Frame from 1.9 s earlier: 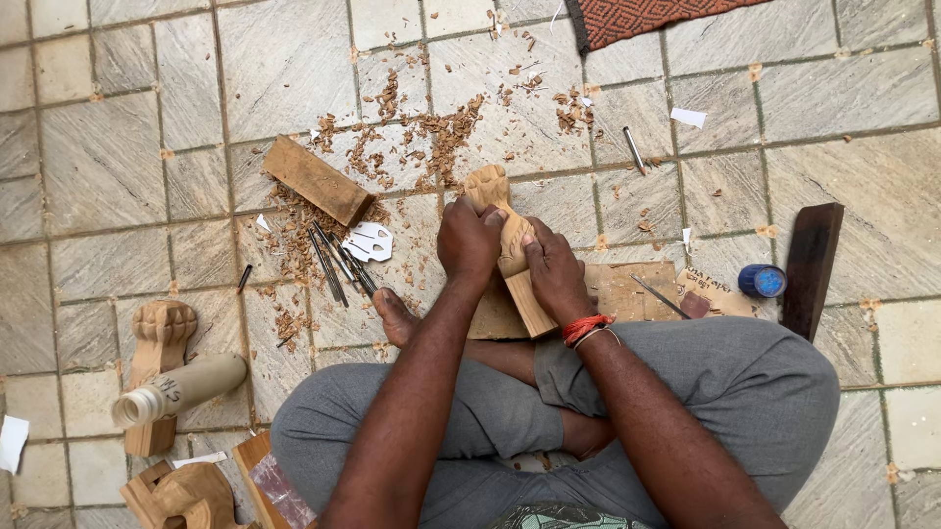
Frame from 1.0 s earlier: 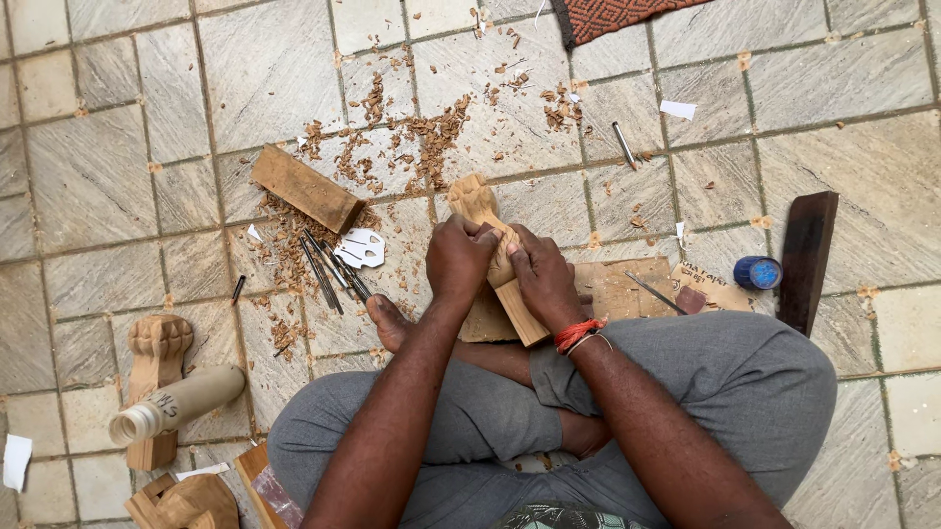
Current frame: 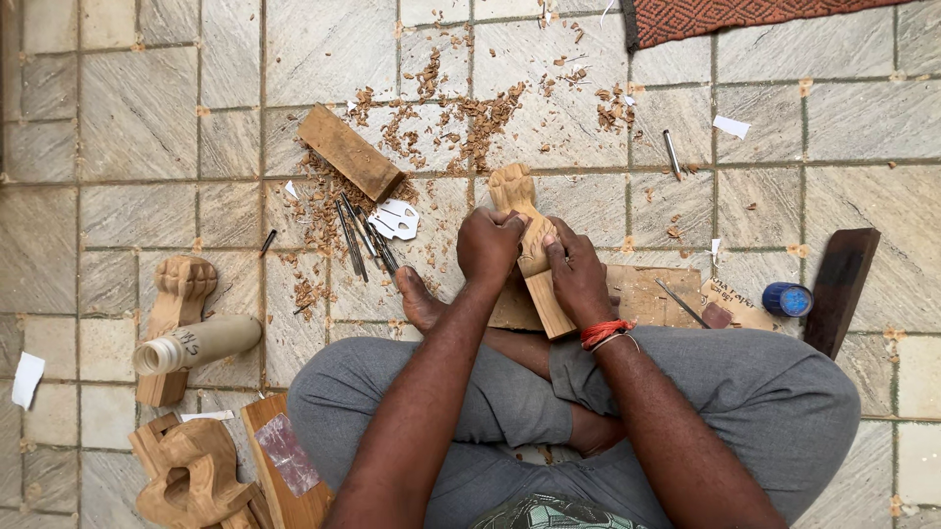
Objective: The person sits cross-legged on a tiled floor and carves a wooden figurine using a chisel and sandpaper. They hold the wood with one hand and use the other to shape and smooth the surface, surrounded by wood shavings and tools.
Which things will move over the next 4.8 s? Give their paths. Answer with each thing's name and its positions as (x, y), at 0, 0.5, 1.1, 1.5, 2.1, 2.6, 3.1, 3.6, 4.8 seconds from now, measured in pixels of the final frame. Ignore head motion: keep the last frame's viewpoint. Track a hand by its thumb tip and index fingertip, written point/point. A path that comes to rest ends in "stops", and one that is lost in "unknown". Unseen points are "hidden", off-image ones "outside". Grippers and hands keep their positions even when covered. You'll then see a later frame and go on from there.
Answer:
left hand: (523, 221)/(502, 229) (520, 221)/(499, 231) (521, 224)/(504, 232) (525, 222)/(506, 228) (519, 214)/(499, 223) (517, 199)/(504, 185) (518, 206)/(521, 199) (516, 209)/(526, 203) (522, 220)/(525, 212)

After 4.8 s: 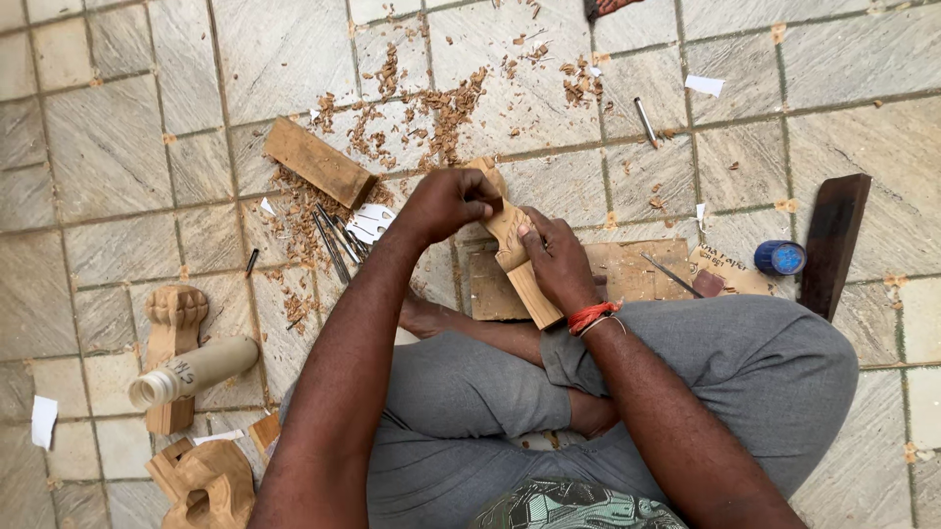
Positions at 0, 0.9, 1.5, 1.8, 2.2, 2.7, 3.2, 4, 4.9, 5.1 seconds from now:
carved wooden lion-paw leg: (509, 240) (516, 242) (516, 239) (518, 243) (514, 246) (514, 239) (518, 245) (538, 205) (527, 240) (518, 240)
rolled maroon sandpaper: (493, 204) (499, 205) (501, 222) (504, 214) (500, 222) (498, 207) (500, 202) (432, 217) (444, 207) (444, 207)
left hand: (495, 212)/(498, 204) (498, 219)/(499, 204) (501, 225)/(500, 216) (506, 220)/(502, 213) (498, 217)/(493, 215) (497, 215)/(485, 218) (497, 209)/(482, 208) (436, 222)/(419, 218) (544, 314)/(511, 260) (511, 298)/(480, 244)
right hand: (521, 228)/(524, 205) (530, 227)/(532, 205) (529, 225)/(529, 203) (527, 226)/(527, 203) (525, 226)/(527, 203) (527, 227)/(528, 203) (527, 230)/(530, 205) (543, 252)/(546, 216) (546, 261)/(552, 231) (561, 254)/(558, 234)

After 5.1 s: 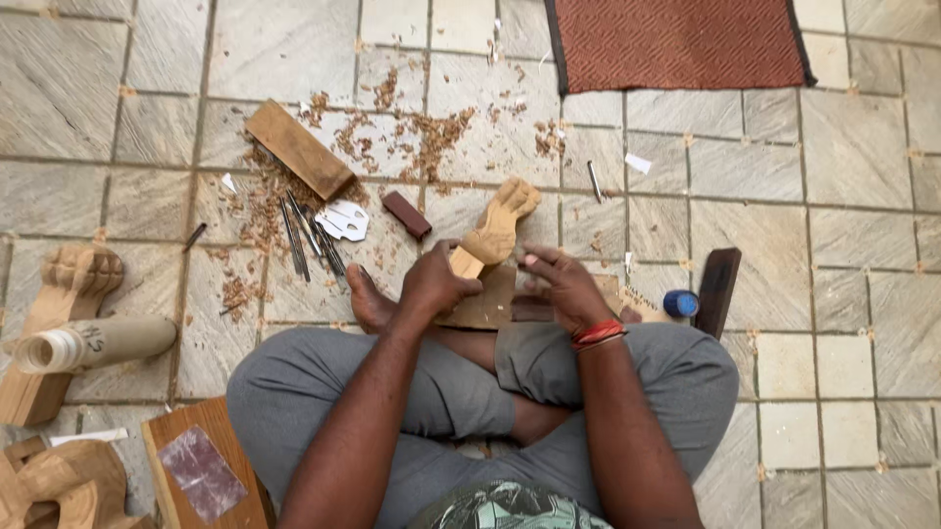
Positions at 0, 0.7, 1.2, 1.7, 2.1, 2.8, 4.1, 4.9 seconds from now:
carved wooden lion-paw leg: (490, 240) (492, 244) (501, 236) (504, 231) (504, 234) (524, 243) (529, 270) (525, 239)
rolled maroon sandpaper: (407, 215) (407, 215) (407, 215) (407, 215) (407, 215) (407, 215) (407, 215) (558, 199)
folded dark maroon sandpaper: (532, 309) (580, 245) (562, 223) (532, 197) (557, 184) (567, 268) hidden (535, 254)
left hand: (478, 290)/(452, 240) (454, 283)/(453, 245) (470, 262)/(466, 236) (472, 255)/(469, 234) (471, 257)/(470, 234) (511, 286)/(495, 248) (519, 278)/(510, 248) (519, 275)/(504, 255)
right hand: (530, 253)/(525, 239) (579, 250)/(582, 247) (551, 226)/(561, 232) (524, 207)/(528, 208) (559, 186)/(560, 193) (564, 286)/(575, 276) (514, 196)/(517, 192) (548, 195)/(560, 184)

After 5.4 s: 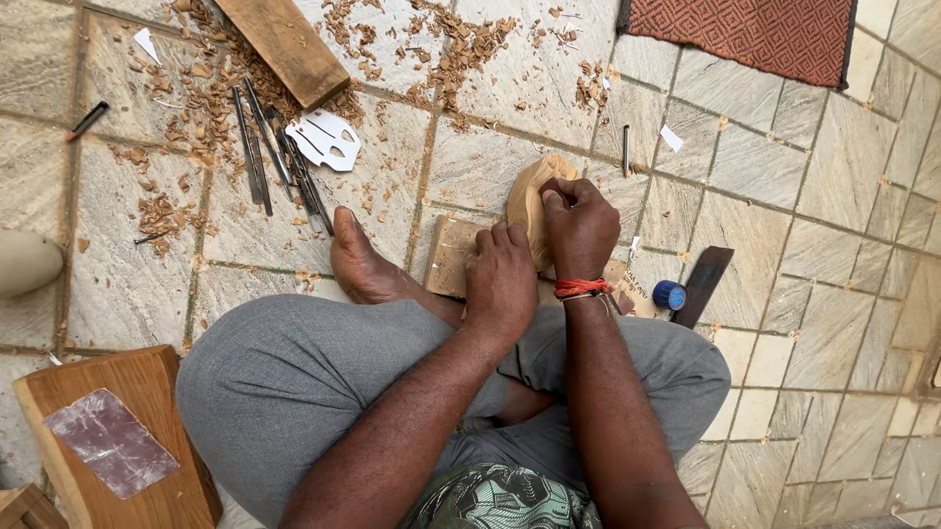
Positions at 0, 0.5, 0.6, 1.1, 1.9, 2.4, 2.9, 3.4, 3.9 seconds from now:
carved wooden lion-paw leg: (529, 220) (541, 228) (535, 222) (546, 233) (544, 229) stops
rolled maroon sandpaper: (556, 191) (559, 193) (557, 189) (556, 190) (556, 192) (578, 190) (570, 195) stops
right hand: (550, 192)/(558, 186) (555, 192)/(560, 185) (557, 192)/(561, 186) (561, 203)/(558, 203) (553, 191)/(562, 188) (577, 203)/(573, 188) (579, 212)/(569, 204) (562, 204)/(563, 196) (561, 200)/(563, 195)

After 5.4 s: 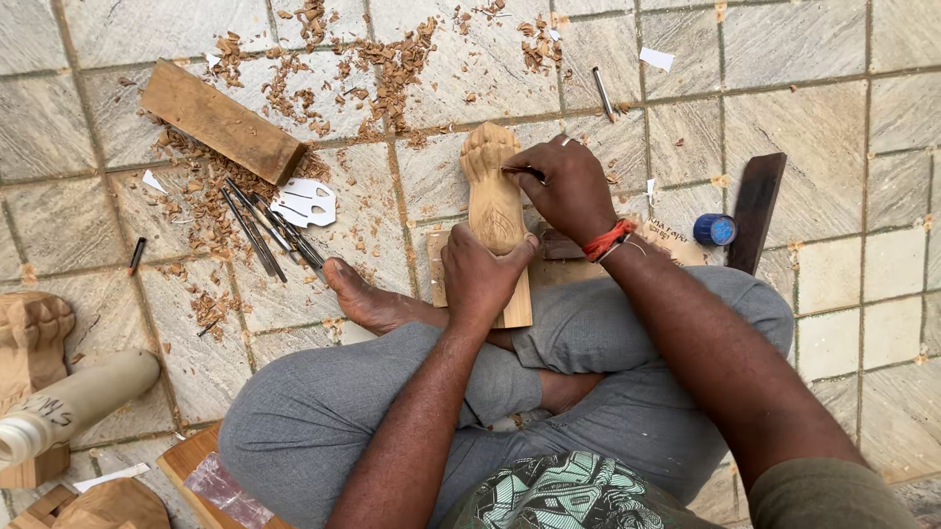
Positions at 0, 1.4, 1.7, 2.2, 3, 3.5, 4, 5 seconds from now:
carved wooden lion-paw leg: (498, 220) (491, 219) (488, 220) (481, 216) (491, 210) (491, 201) stops
rolled maroon sandpaper: (523, 172) (569, 176) (561, 175) (558, 179) (532, 167) hidden hidden hidden
left hand: (535, 245)/(473, 236) (525, 244)/(478, 238) (520, 245)/(452, 235) (511, 233)/(447, 213) (519, 231)/(463, 223) stops
right hand: (516, 178)/(512, 167) (564, 148)/(573, 140) (577, 163)/(554, 138) (573, 177)/(543, 165) (530, 165)/(534, 169) (509, 177)/(507, 168) (519, 163)/(512, 161) (512, 181)/(509, 180)

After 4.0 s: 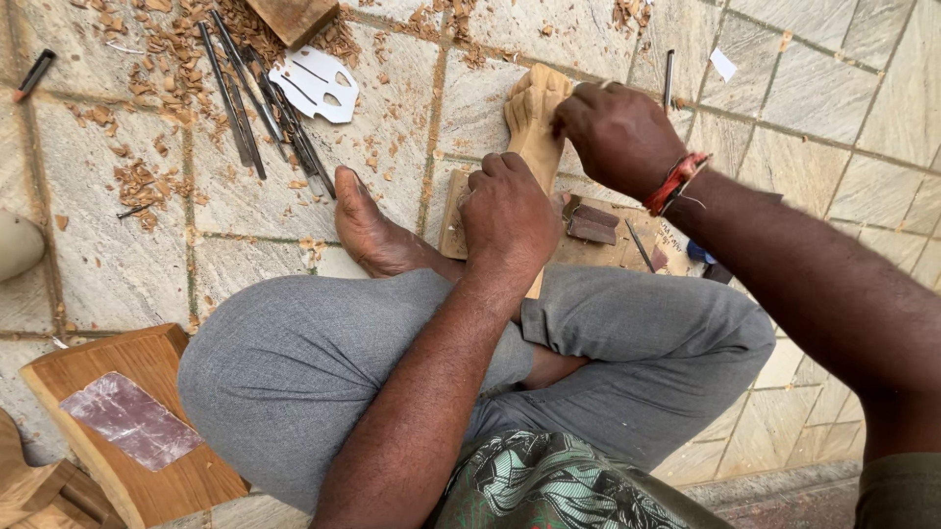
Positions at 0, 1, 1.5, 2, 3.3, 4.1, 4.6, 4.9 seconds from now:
carved wooden lion-paw leg: (538, 154) (537, 155) (540, 155) (542, 163) (543, 159) (540, 163) (543, 156) (562, 160)
left hand: (568, 202)/(504, 170) (559, 200)/(499, 170) (570, 200)/(501, 169) (570, 205)/(505, 174) (572, 197)/(509, 169) (570, 181)/(513, 151) (562, 184)/(502, 148) (589, 200)/(520, 118)
right hand: (574, 123)/(565, 118) (561, 140)/(559, 138) (563, 125)/(562, 123) (576, 112)/(582, 101) (554, 125)/(550, 112) (554, 121)/(562, 116) (582, 88)/(586, 69) (586, 116)/(593, 107)

